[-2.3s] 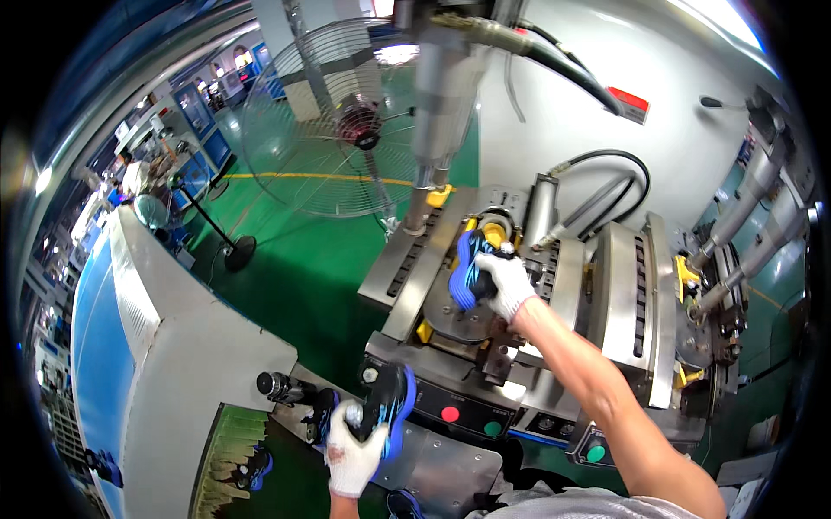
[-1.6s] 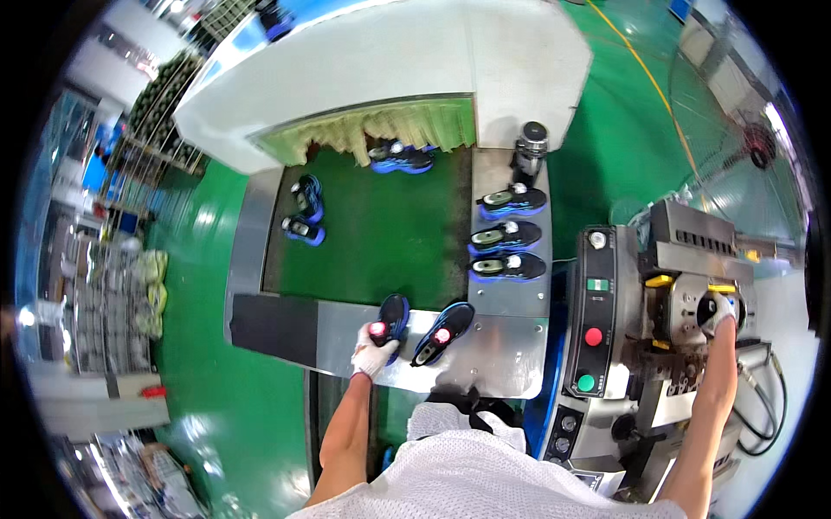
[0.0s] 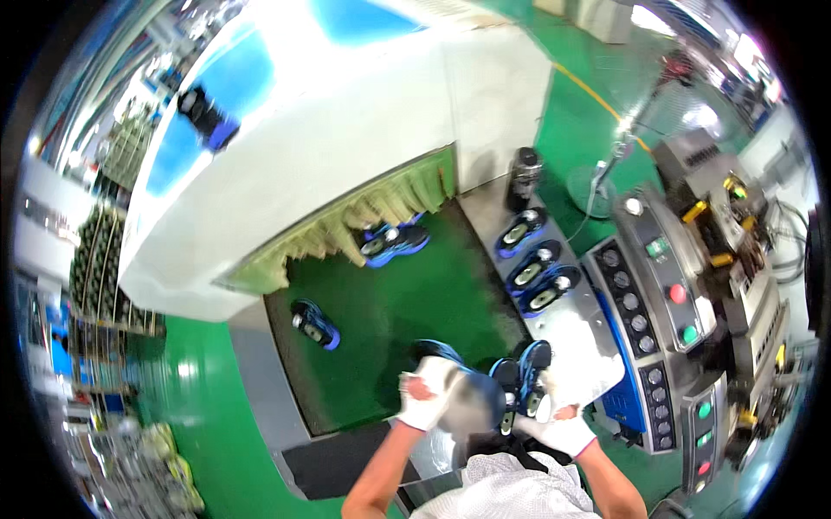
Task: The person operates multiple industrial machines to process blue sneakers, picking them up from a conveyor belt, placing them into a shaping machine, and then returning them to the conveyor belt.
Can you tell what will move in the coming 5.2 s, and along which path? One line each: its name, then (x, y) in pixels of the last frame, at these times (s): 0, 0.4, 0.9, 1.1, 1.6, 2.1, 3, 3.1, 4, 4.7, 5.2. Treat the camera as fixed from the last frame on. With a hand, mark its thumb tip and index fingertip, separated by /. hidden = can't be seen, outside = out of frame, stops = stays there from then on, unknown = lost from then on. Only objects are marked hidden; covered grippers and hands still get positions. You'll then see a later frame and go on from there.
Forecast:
black and blue sneaker: (534, 375) (467, 375) (467, 375) (467, 375) (467, 375) (467, 375) (467, 375) (467, 375) (467, 375) (521, 371) (579, 414)
black and blue sneaker: (444, 363) (700, 449) (723, 481) (724, 478) (732, 471) (726, 473) (711, 476) (745, 451) (765, 356) hidden hidden
black and blue sneaker: hidden hidden hidden hidden (782, 403) (782, 403) (759, 364) (773, 381) (566, 373) (564, 375) (630, 461)
left hand: (459, 376)/(453, 370) (700, 425)/(721, 411) (732, 416)/(742, 396) (733, 421)/(740, 404) (731, 403)/(738, 387) (754, 385)/(760, 365) (751, 349)/(744, 337) (754, 369)/(753, 350) (551, 389)/(527, 376) (542, 393)/(527, 370) (606, 454)/(618, 427)
right hand: (523, 424)/(539, 378) (669, 443)/(665, 429) (700, 492)/(702, 476) (704, 486)/(705, 470) (712, 477)/(713, 465) (703, 483)/(704, 472) (689, 487)/(689, 482) (726, 458)/(723, 455) (747, 367)/(759, 362) (549, 395)/(575, 380) (614, 463)/(599, 470)

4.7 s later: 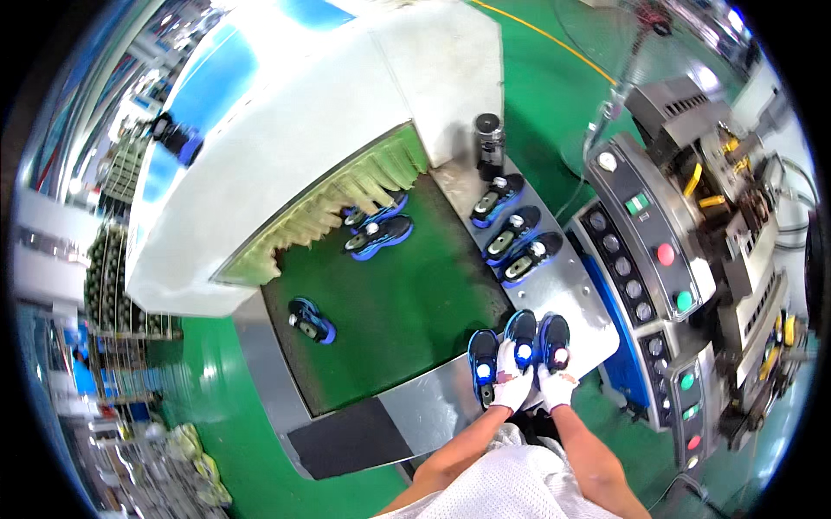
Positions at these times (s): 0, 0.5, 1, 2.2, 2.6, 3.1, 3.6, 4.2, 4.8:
black and blue sneaker: hidden hidden hidden hidden hidden (716, 179) (716, 179) (715, 162) hidden
black and blue sneaker: (519, 343) (619, 413) outside hidden hidden hidden hidden hidden hidden
black and blue sneaker: (554, 345) (623, 440) outside hidden hidden hidden hidden hidden hidden
black and blue sneaker: (310, 320) (310, 320) (310, 320) (310, 320) (315, 328) (481, 331) (711, 349) (741, 337) (716, 196)
left hand: (533, 364)/(516, 340) (597, 432)/(611, 402) outside (405, 332)/(397, 322) (310, 329)/(298, 323) (473, 349)/(465, 340) (706, 208)/(711, 180) (710, 163)/(702, 135) (546, 332)/(535, 311)
right hand: (541, 366)/(569, 352) (608, 442)/(595, 448) outside (604, 423)/(612, 414) (608, 444)/(618, 438) (490, 379)/(506, 343) (693, 379)/(690, 352) (734, 357)/(724, 345) (702, 177)/(705, 178)

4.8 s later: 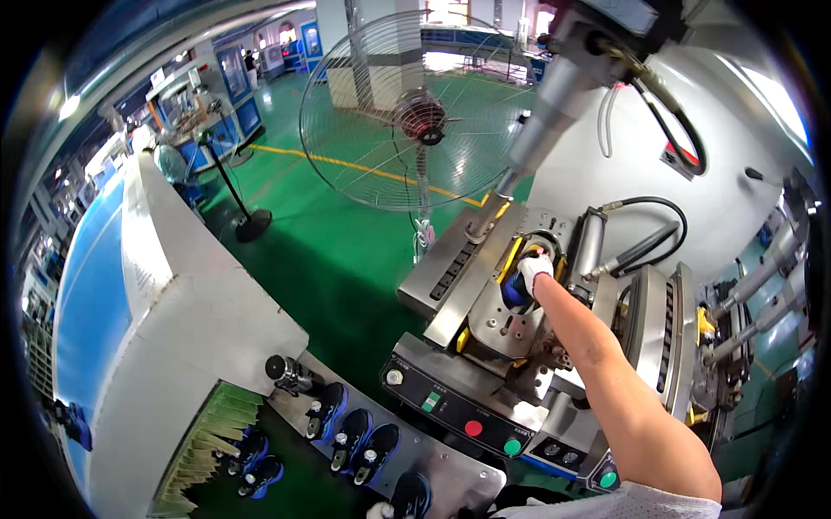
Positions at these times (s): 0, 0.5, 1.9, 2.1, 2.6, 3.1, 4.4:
black and blue sneaker: (410, 497) (410, 497) outside outside hidden hidden hidden
black and blue sneaker: (522, 276) (526, 275) (492, 274) hidden hidden hidden hidden
left hand: outside/(381, 512) outside outside outside outside unknown
right hand: (500, 265)/(505, 261) (522, 269)/(525, 272) outside/(430, 518) outside outside unknown

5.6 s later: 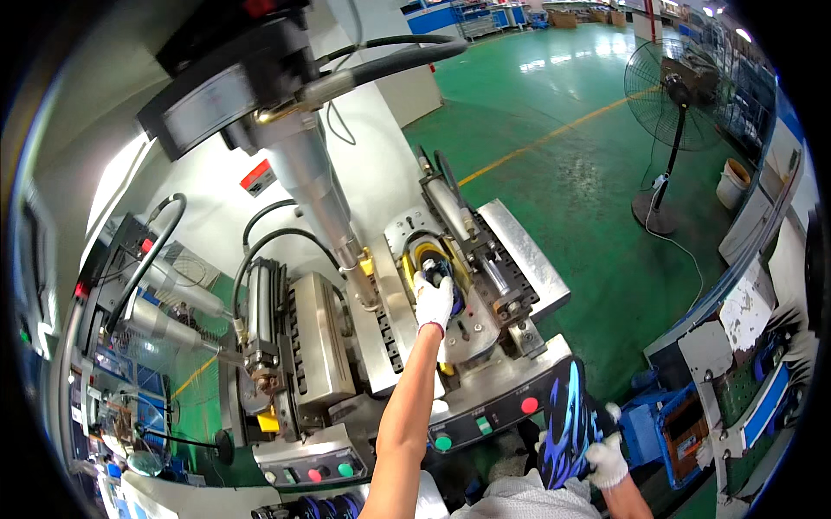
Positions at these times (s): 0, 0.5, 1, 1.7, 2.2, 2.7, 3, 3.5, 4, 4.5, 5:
black and blue sneaker: (436, 275) (426, 296) outside (404, 515) (419, 506) (520, 494) (694, 486) (770, 425) hidden hidden hidden
black and blue sneaker: (571, 423) (532, 360) (437, 277) hidden hidden hidden hidden hidden hidden hidden hidden
black and blue sneaker: outside outside outside outside (355, 511) (489, 497) (636, 469) (747, 358) hidden hidden hidden
left hand: (447, 282)/(416, 275) (417, 304)/(405, 299) outside outside (372, 517)/(354, 514) (497, 518)/(477, 502) (622, 491)/(605, 460) (746, 376)/(741, 357) (459, 508)/(453, 507) outside outside
right hand: (586, 448)/(563, 413) (541, 390)/(546, 375) (430, 279)/(443, 268) (465, 449)/(441, 416) (438, 507)/(450, 496) (530, 499)/(549, 480) (674, 497)/(688, 482) (762, 418)/(775, 420) (587, 449)/(589, 433) (568, 460)/(572, 439) outside

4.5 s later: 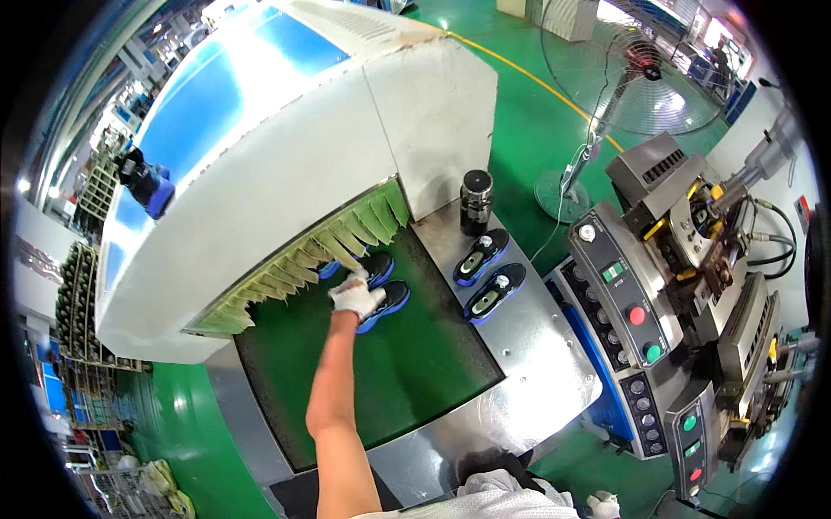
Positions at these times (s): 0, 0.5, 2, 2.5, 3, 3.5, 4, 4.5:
black and blue sneaker: hidden (689, 219) (668, 239) (550, 377) (512, 384) (528, 384) stops
black and blue sneaker: (378, 305) (479, 401) (724, 330) (700, 243) (672, 221) (702, 208) stops
black and blue sneaker: (367, 271) (367, 271) (367, 271) (367, 271) (367, 271) (367, 271) (363, 283) (515, 410)
left hand: (381, 294)/(365, 279) (471, 414)/(450, 392) (654, 237)/(651, 203) (541, 400)/(536, 383) (506, 413)/(490, 394) (536, 410)/(522, 374) (375, 296)/(354, 283) (485, 413)/(484, 396)
right hand: (589, 499)/(598, 493) (551, 423)/(546, 420) (718, 354)/(706, 347) (697, 234)/(700, 236) (662, 210)/(663, 211) (628, 361)/(642, 326) (587, 420)/(611, 386) (553, 436)/(552, 427)

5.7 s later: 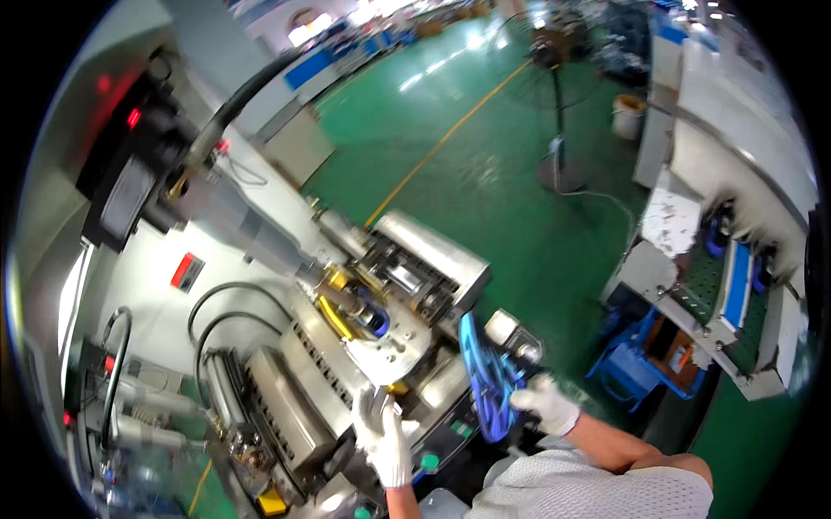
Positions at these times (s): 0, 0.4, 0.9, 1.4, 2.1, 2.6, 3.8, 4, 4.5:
black and blue sneaker: outside outside outside outside outside outside (738, 358) (756, 320) (764, 307)
black and blue sneaker: (370, 315) (370, 315) (367, 317) (379, 451) outside outside (706, 345) (725, 269) (719, 261)
black and blue sneaker: (491, 378) (510, 366) (537, 379) (371, 313) (345, 352) hidden hidden hidden hidden
left hand: (388, 407)/(362, 390) (382, 338)/(354, 335) (370, 314)/(357, 320) (403, 471)/(385, 455) outside outside (686, 371)/(679, 334) (717, 287)/(709, 257) (600, 406)/(593, 395)
right hand: (511, 398)/(496, 377) (526, 393)/(517, 386) (550, 414)/(547, 391) (374, 314)/(390, 300) (369, 363)/(355, 331) outside/(441, 495) (727, 380)/(727, 378) (747, 328)/(763, 324) (656, 344)/(652, 327)

